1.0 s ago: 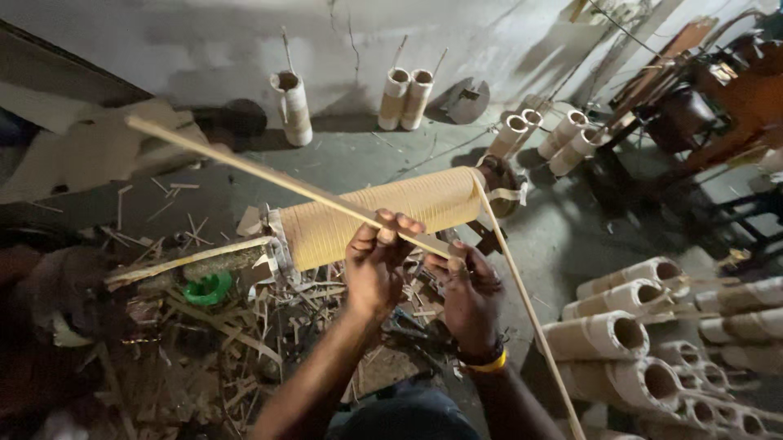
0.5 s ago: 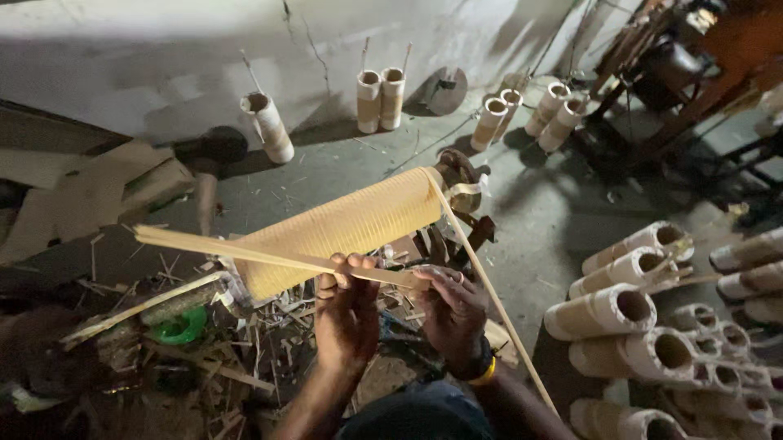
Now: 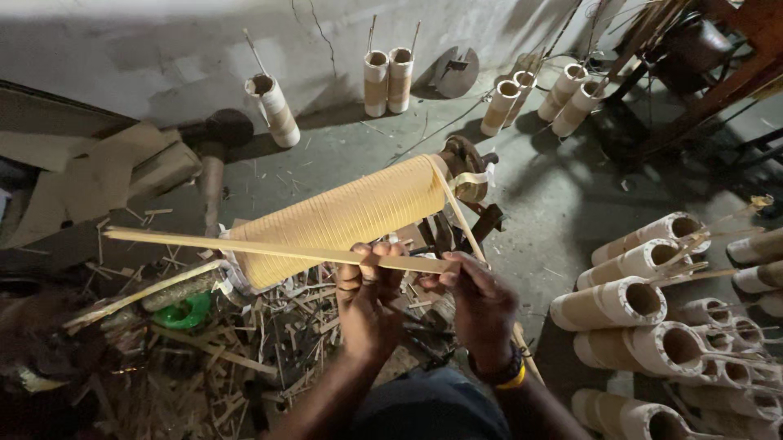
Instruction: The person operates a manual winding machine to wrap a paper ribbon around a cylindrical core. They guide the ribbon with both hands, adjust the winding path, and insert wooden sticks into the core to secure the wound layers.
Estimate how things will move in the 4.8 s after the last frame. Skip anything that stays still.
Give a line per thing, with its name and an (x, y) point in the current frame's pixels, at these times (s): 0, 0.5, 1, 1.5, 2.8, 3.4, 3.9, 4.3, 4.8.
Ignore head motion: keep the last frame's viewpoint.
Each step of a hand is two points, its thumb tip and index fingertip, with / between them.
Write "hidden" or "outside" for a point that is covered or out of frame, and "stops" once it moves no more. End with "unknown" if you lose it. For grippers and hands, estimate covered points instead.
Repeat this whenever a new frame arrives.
flat tan strip: (281, 251) (343, 252) (374, 303) (408, 297) (400, 290) (414, 289) (405, 297) (462, 287) (469, 293)
left hand: (367, 266)/(368, 255) (402, 277)/(421, 275) (440, 305)/(449, 286) (447, 285)/(451, 269) (426, 266)/(430, 267) (446, 266)/(444, 255) (453, 273)/(448, 256) (480, 262)/(477, 256) (466, 246)/(457, 240)
right hand: (447, 273)/(447, 254) (472, 264)/(470, 246) (508, 296)/(504, 282) (481, 271)/(491, 248) (435, 256)/(441, 229) (475, 253)/(472, 241) (483, 245)/(482, 228) (493, 234)/(485, 212) (520, 269)/(530, 269)

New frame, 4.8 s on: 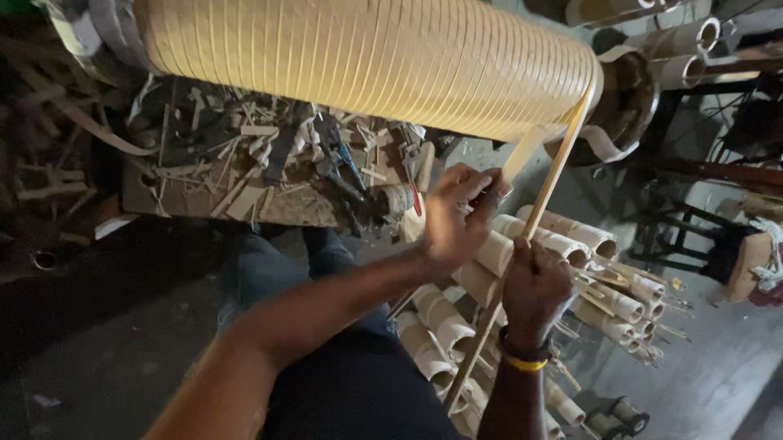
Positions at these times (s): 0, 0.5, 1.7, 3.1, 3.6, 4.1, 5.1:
flat tan strip: (459, 238) (481, 264) (477, 278) (487, 293) (483, 288) stops
left hand: (501, 188)/(498, 173) (509, 211)/(504, 204) (500, 227)/(497, 226) (513, 236)/(505, 226) stops
right hand: (518, 239)/(524, 245) (534, 233)/(519, 237) (505, 236)/(494, 235) (526, 233)/(504, 223) (519, 234)/(508, 235) (518, 236)/(511, 234) (514, 232)/(505, 234)

